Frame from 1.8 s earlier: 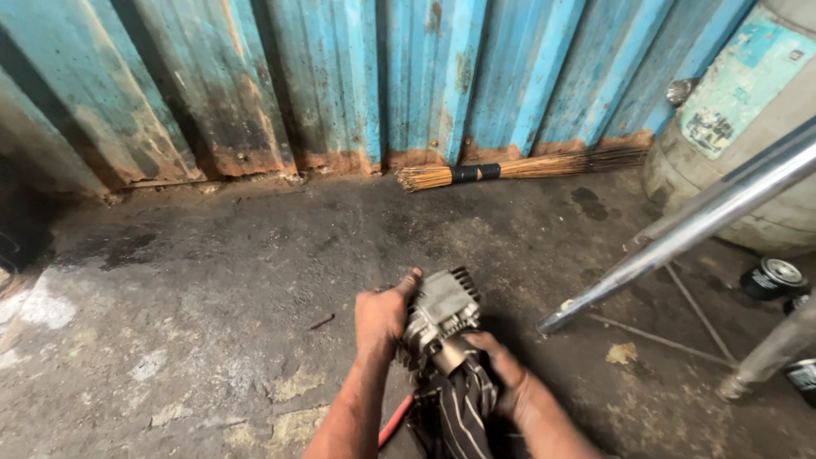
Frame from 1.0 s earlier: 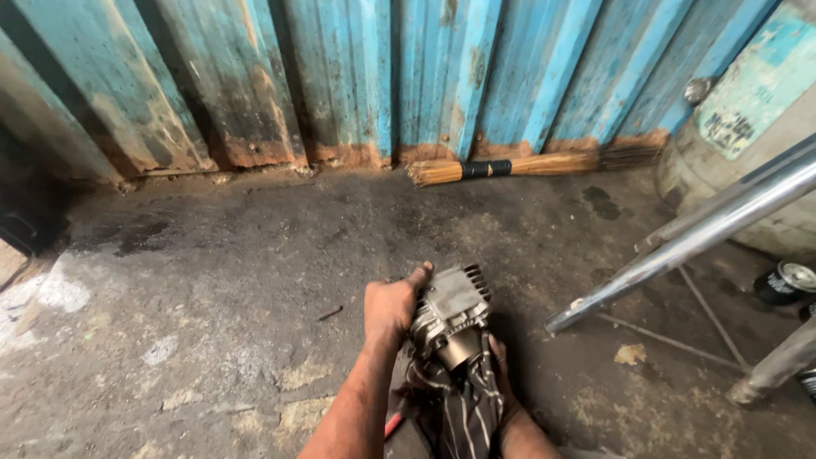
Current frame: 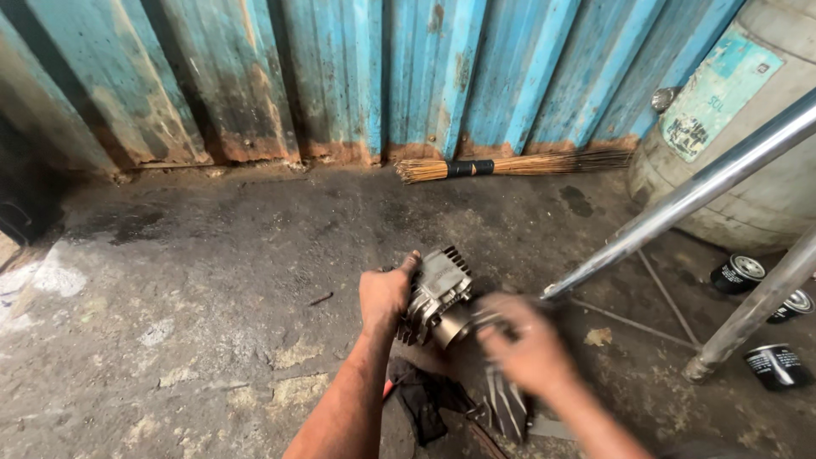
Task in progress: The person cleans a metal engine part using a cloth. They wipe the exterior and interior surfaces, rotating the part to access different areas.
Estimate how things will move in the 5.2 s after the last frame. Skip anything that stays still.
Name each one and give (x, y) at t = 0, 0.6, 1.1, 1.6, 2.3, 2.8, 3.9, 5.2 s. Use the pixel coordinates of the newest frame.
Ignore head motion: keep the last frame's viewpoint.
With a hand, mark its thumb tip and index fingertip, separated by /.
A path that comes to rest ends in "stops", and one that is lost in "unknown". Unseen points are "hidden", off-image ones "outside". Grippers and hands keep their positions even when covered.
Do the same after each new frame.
finned metal engine cylinder: (437, 298) (433, 290) (432, 295) (427, 289) (423, 293) (421, 285) (429, 291) (433, 290)
small brown sandpaper strip: (486, 440) (499, 445) (475, 304) (455, 301) (438, 322) (437, 309) (457, 307) (438, 320)
left hand: (416, 254)/(398, 282) (407, 246)/(391, 276) (405, 246)/(389, 277) (400, 243)/(390, 272) (399, 247)/(387, 277) (397, 243)/(387, 275) (399, 244)/(387, 276) (412, 256)/(395, 281)
right hand: (488, 334)/(484, 304) (489, 437)/(501, 416) (491, 305)/(475, 301) (469, 307)/(451, 310) (464, 314)/(446, 320) (463, 314)/(440, 320) (476, 303)/(459, 304) (443, 329)/(448, 321)

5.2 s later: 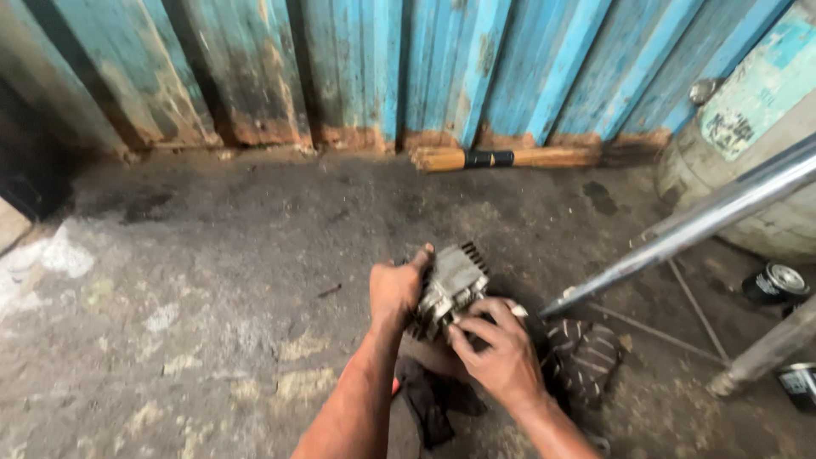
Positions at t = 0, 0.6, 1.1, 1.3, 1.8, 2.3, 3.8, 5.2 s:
small brown sandpaper strip: (455, 320) (451, 320) (447, 321) (446, 321) (463, 308) (515, 303) (478, 320) (459, 319)
left hand: (430, 251)/(410, 275) (430, 248)/(411, 274) (422, 242)/(406, 274) (420, 240)/(410, 273) (422, 240)/(408, 270) (408, 236)/(399, 267) (408, 235)/(399, 265) (431, 255)/(425, 234)
right hand: (459, 330)/(466, 321) (488, 302)/(484, 302) (494, 300)/(486, 304) (456, 322)/(459, 317) (473, 317)/(476, 307) (513, 308)/(516, 308) (477, 322)/(480, 324) (472, 361)/(465, 317)

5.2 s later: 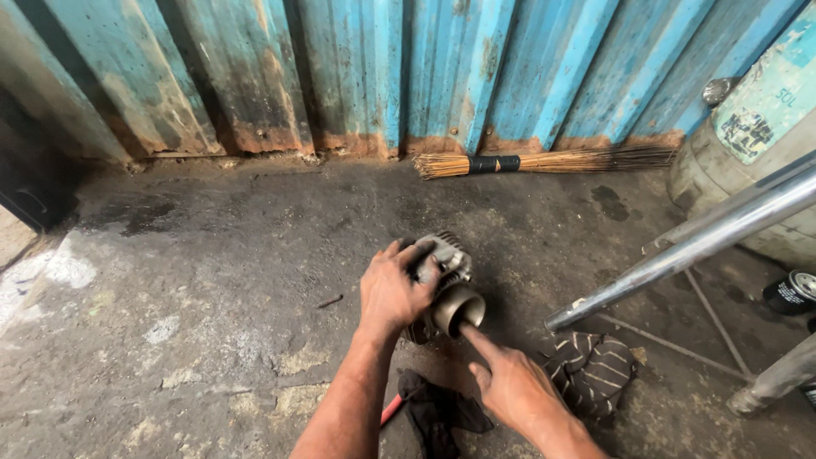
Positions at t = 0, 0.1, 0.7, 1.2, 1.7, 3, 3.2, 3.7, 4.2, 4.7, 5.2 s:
small brown sandpaper strip: (464, 328) (459, 335) (468, 327) (462, 328) (467, 329) (463, 336) (476, 323) (487, 333) (459, 334) (487, 326) (497, 330)
left hand: (434, 263)/(428, 241) (441, 270)/(438, 245) (448, 268)/(439, 246) (452, 269)/(439, 243) (446, 271)/(438, 245) (449, 273)/(440, 247) stops
right hand: (477, 372)/(470, 326) (473, 385)/(469, 335) (465, 375)/(468, 322) (472, 387)/(469, 339) (488, 403)/(472, 338) (476, 412)/(470, 336) (477, 383)/(474, 325) (504, 406)/(491, 331) (444, 414)/(462, 344) (487, 379)/(481, 315) (503, 386)/(489, 308)

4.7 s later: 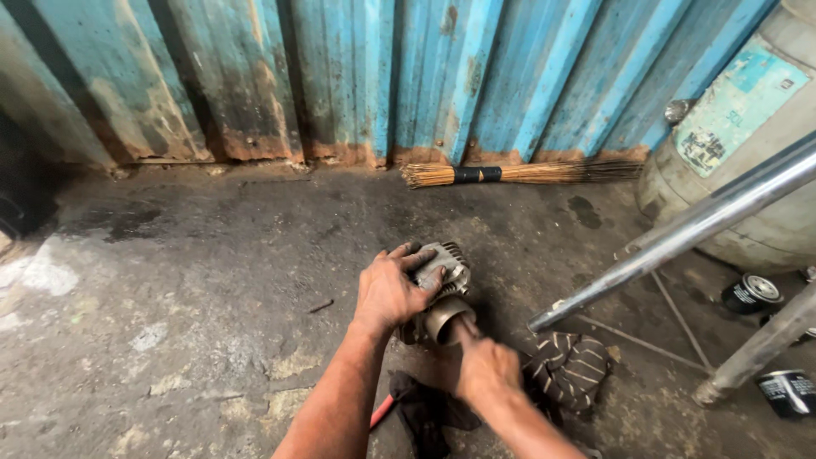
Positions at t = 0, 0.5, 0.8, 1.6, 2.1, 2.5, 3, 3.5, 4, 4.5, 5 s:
finned metal engine cylinder: (439, 292) (433, 290) (434, 297) (432, 293) (434, 290) (436, 292) (440, 295) (424, 284) (437, 282) (410, 291) (428, 296)
small brown sandpaper strip: (468, 326) (478, 329) (476, 336) (473, 337) (480, 330) (484, 328) (489, 337) (460, 346) (445, 396) (456, 340) (436, 382)
left hand: (440, 276)/(430, 251) (438, 271)/(427, 247) (437, 273)/(424, 252) (436, 273)/(424, 250) (435, 274)/(425, 250) (438, 272)/(429, 247) (442, 278)/(431, 250) (426, 315)/(383, 262) (432, 282)/(407, 264) (400, 274)/(372, 254) (425, 278)/(395, 263)
right hand: (468, 377)/(462, 316) (484, 382)/(470, 309) (481, 382)/(473, 309) (481, 380)/(473, 312) (476, 392)/(469, 322) (473, 390)/(469, 321) (474, 354)/(466, 348) (462, 330)/(465, 329) (446, 356)/(454, 323) (480, 341)/(476, 335) (470, 360)/(468, 341)

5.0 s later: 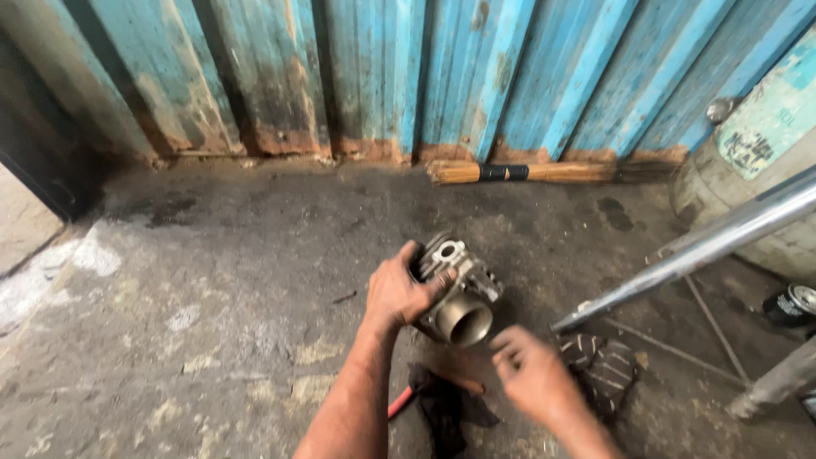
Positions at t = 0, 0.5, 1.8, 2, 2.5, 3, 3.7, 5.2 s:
finned metal engine cylinder: (455, 291) (451, 286) (451, 291) (458, 287) (456, 287) (456, 289) (457, 288) (462, 351)
small brown sandpaper strip: (462, 380) (462, 380) (476, 335) (479, 331) (484, 321) (473, 331) (480, 327) hidden
left hand: (453, 272)/(424, 256) (444, 268)/(415, 254) (462, 277)/(431, 251) (460, 271)/(431, 253) (458, 270)/(428, 255) (456, 266)/(422, 245) (454, 270)/(424, 251) (435, 291)/(424, 311)
right hand: (496, 357)/(495, 338) (476, 375)/(481, 369) (486, 346)/(476, 328) (476, 348)/(470, 324) (491, 347)/(479, 320) (485, 337)/(474, 311) (479, 353)/(472, 323) (536, 321)/(519, 321)

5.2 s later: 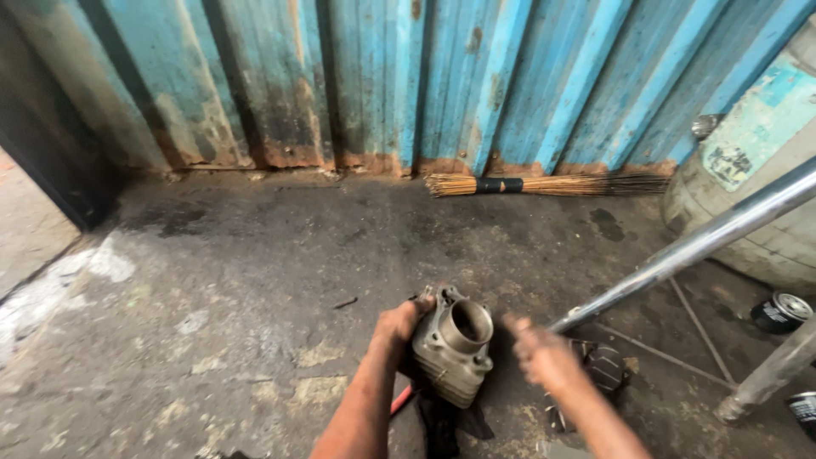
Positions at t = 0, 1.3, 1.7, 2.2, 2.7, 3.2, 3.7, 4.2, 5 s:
finned metal engine cylinder: (453, 344) (442, 373) (442, 373) (444, 319) (419, 308) (411, 318) (416, 313) (406, 312) (430, 311)
dark cloth with white stripes: (592, 376) (561, 393) (504, 334) (470, 373) (446, 297) (420, 312) (465, 365) (400, 299) (405, 341)
left hand: (429, 293)/(419, 313) outside/(446, 424) (418, 321)/(390, 299) (446, 351)/(426, 299) (457, 348)/(408, 295) (462, 347)/(411, 305) (453, 345)/(408, 295) (441, 355)/(400, 304) (438, 368)/(408, 303)
right hand: (523, 320)/(508, 321) (544, 363)/(576, 340) (529, 285)/(532, 270) (509, 363)/(506, 350) (444, 301)/(444, 292) (434, 308)/(420, 286) (458, 314)/(467, 314) (399, 315)/(412, 304) (439, 366)/(413, 317)

